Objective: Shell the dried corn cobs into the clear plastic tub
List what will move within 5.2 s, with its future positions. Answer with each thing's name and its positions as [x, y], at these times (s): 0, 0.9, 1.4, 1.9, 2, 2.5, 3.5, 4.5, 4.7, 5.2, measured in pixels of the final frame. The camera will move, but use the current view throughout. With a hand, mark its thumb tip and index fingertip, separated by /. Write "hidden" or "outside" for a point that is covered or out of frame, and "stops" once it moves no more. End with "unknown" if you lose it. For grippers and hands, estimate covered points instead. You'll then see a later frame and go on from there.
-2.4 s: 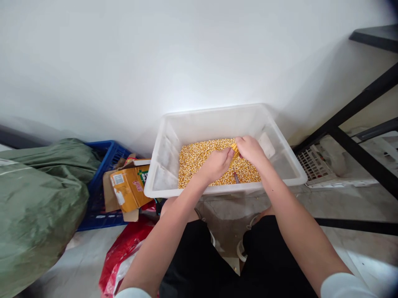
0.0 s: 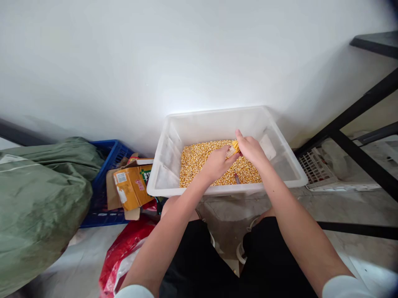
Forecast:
left hand: [241, 154]/[234, 154] [234, 150]/[232, 159] [239, 153]/[229, 159] [230, 147]/[229, 159] [225, 146]/[228, 154] [242, 155]/[231, 156] [222, 145]/[228, 143] [237, 152]/[232, 158] [230, 149]/[233, 149] [242, 156]/[231, 156]

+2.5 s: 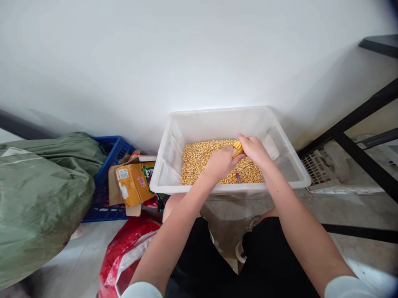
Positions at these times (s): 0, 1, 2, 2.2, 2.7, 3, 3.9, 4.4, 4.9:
left hand: [246, 155]/[235, 155] [226, 143]/[232, 142] [241, 151]/[236, 157] [234, 148]/[236, 149] [246, 156]/[234, 155] [245, 156]/[235, 158] [249, 155]/[233, 154] [245, 154]/[230, 155] [242, 153]/[232, 156]

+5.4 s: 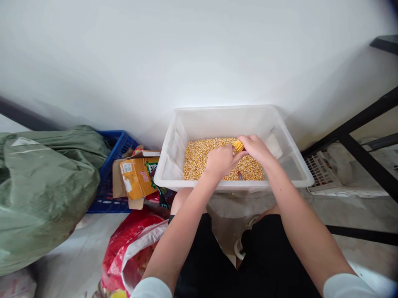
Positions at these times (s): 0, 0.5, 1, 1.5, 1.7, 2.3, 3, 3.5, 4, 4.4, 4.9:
left hand: [247, 152]/[230, 154] [245, 151]/[233, 155] [241, 139]/[238, 157] [238, 139]/[238, 157] [238, 141]/[239, 156] [240, 144]/[233, 156] [240, 145]/[234, 156] [225, 144]/[231, 145] [235, 145]/[234, 147] [227, 147]/[230, 144] [240, 142]/[240, 152]
right hand: [240, 137]/[245, 148] [243, 137]/[247, 147] [241, 136]/[241, 144] [240, 133]/[242, 143] [240, 133]/[239, 143] [240, 133]/[238, 142] [240, 135]/[243, 145] [241, 135]/[242, 144] [238, 133]/[235, 142] [239, 133]/[236, 141] [239, 131]/[233, 138]

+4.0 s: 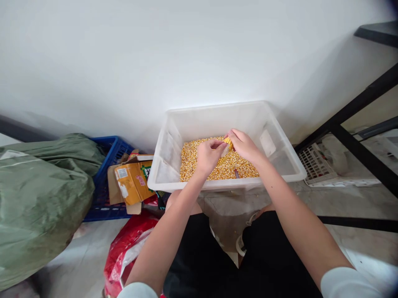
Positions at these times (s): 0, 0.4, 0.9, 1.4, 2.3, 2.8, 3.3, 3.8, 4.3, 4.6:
left hand: [227, 143]/[227, 146] [220, 146]/[223, 143] [231, 141]/[232, 151] [229, 138]/[227, 154] [226, 139]/[229, 149] [234, 154]/[230, 148] [229, 151]/[225, 150] stops
right hand: [229, 131]/[227, 141] [231, 131]/[228, 140] [229, 130]/[224, 137] [225, 132]/[219, 137] [225, 132]/[222, 136] [222, 137]/[222, 136] [222, 140]/[223, 140] [223, 137]/[225, 140] [222, 140]/[222, 139] [225, 145]/[221, 135]

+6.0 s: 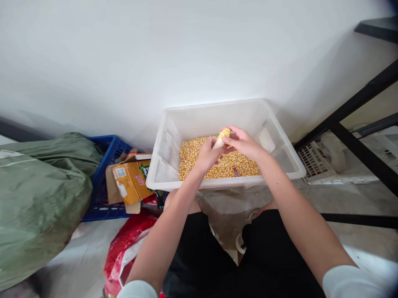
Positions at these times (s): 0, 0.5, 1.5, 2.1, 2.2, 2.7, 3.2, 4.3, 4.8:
left hand: [228, 148]/[220, 147] [228, 149]/[219, 147] [223, 139]/[223, 139] [229, 148]/[227, 142] [229, 150]/[228, 145] [228, 149]/[228, 151] [231, 150]/[229, 152] [230, 139]/[227, 147] [224, 139]/[222, 151]
right hand: [222, 139]/[221, 133] [223, 136]/[220, 132] [224, 132]/[221, 135] [229, 126]/[229, 132] [229, 126]/[229, 132] [225, 136]/[225, 134] [224, 131]/[226, 135] [225, 135]/[226, 132] [224, 136]/[225, 136]

